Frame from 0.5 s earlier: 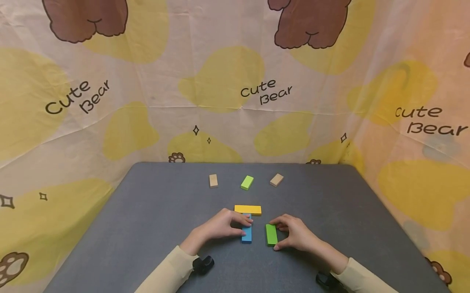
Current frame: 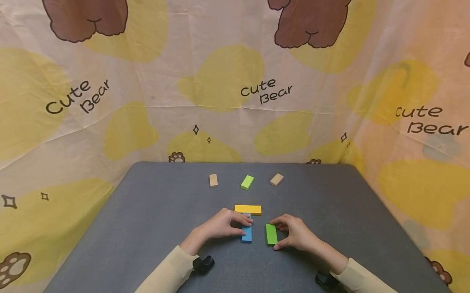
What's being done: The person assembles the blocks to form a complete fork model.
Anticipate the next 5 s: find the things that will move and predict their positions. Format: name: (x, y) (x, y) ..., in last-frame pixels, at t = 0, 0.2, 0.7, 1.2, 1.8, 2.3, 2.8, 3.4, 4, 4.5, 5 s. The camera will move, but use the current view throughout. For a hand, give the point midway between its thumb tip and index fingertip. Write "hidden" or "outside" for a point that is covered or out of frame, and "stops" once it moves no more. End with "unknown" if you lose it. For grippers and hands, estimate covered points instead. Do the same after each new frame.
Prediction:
green rectangular block: (272, 235) (270, 235) (265, 240) (259, 243) (254, 249) (250, 251) stops
right hand: (269, 237) (268, 237) (263, 241) (258, 246) (251, 251) stops

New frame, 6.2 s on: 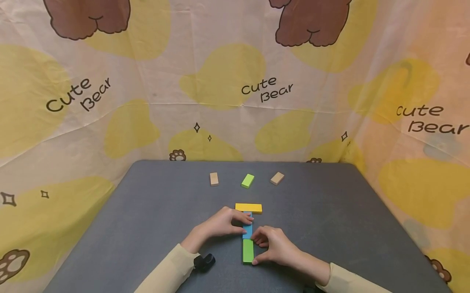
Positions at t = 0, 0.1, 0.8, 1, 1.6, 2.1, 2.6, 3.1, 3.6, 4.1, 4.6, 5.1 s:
right hand: (249, 252) (249, 252) (249, 252) (248, 252) (248, 251) (250, 242) (260, 211) (269, 193) (276, 183) stops

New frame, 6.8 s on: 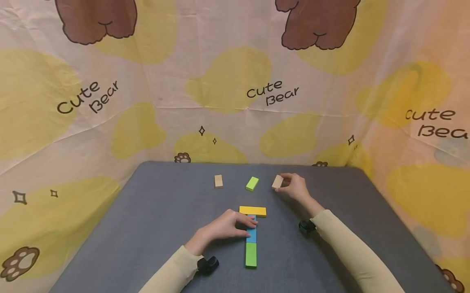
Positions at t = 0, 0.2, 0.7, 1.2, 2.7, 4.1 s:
plain wooden block: (278, 182) (276, 183) (273, 185) (272, 188) (266, 196) (265, 200)
right hand: (276, 183) (275, 184) (271, 186) (270, 189) (264, 197) (263, 201)

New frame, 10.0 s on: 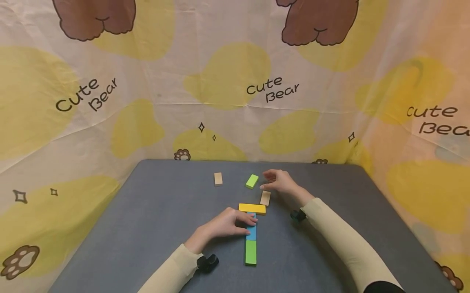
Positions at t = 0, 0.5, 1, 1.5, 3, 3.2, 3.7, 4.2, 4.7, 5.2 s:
right hand: (259, 181) (255, 178) (252, 178) (251, 179) (251, 180) (251, 180) (251, 180) (250, 182) (250, 184) (250, 188)

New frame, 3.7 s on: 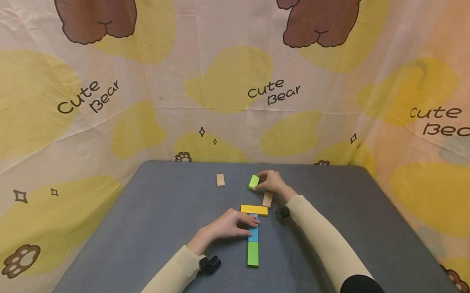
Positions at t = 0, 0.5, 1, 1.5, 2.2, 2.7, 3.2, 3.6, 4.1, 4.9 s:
lime green block: (254, 181) (253, 183) (254, 185) (254, 189) (254, 194) (255, 196) stops
right hand: (252, 182) (251, 184) (252, 187) (252, 190) (252, 195) (252, 196) stops

